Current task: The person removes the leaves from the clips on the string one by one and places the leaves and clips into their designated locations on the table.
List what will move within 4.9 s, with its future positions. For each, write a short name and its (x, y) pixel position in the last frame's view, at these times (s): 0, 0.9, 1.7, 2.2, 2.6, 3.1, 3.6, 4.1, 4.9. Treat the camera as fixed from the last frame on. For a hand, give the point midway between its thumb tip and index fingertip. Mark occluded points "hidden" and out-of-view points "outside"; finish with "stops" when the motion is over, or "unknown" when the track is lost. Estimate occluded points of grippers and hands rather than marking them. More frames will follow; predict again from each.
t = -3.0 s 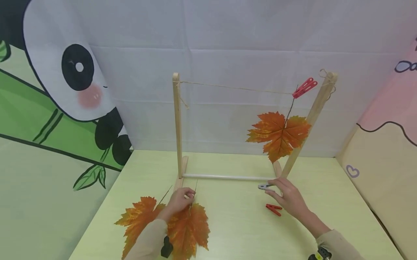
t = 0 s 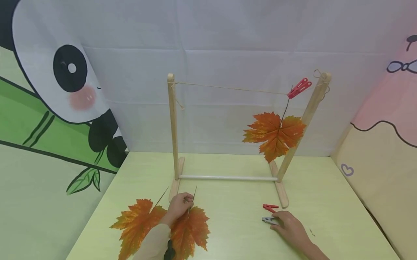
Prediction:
orange maple leaf: (189, 229) (188, 229) (174, 218) stops
left hand: (188, 200) (186, 199) (196, 185) (213, 165) (225, 155) (235, 147) (247, 139) (262, 131) (272, 114)
right hand: (265, 221) (264, 221) (266, 211) (269, 190) (267, 175) (268, 150) (269, 127) (273, 109) (282, 89)

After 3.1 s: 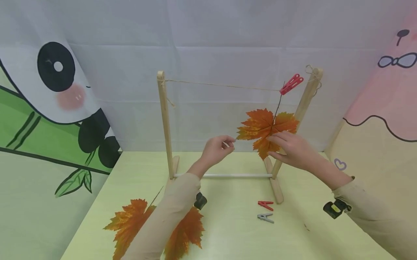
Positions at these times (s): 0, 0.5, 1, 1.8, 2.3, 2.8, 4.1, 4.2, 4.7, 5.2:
orange maple leaf: (268, 131) (268, 131) (268, 131) (268, 131) (268, 131) (268, 131) (270, 136) (268, 136) (262, 139) (244, 145)
pinkish-red clothespin: (291, 84) (291, 84) (291, 84) (289, 85) (291, 84) (291, 83) (292, 88) (292, 89) (293, 86) (297, 75)
left hand: (229, 145) (241, 136) (255, 128) (265, 111) (270, 110) (272, 108) (270, 116) (268, 117) (262, 121) (244, 130)
right hand: (261, 147) (262, 124) (265, 106) (274, 85) (282, 81) (286, 80) (286, 84) (286, 85) (289, 83) (294, 70)

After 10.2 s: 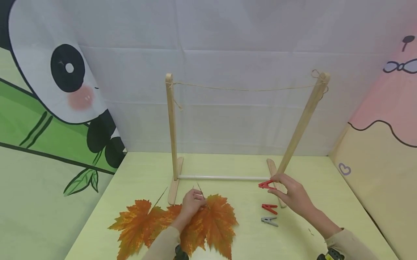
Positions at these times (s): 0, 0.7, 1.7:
pinkish-red clothespin: (266, 185) (266, 199) (268, 206)
right hand: (263, 186) (263, 199) (263, 206)

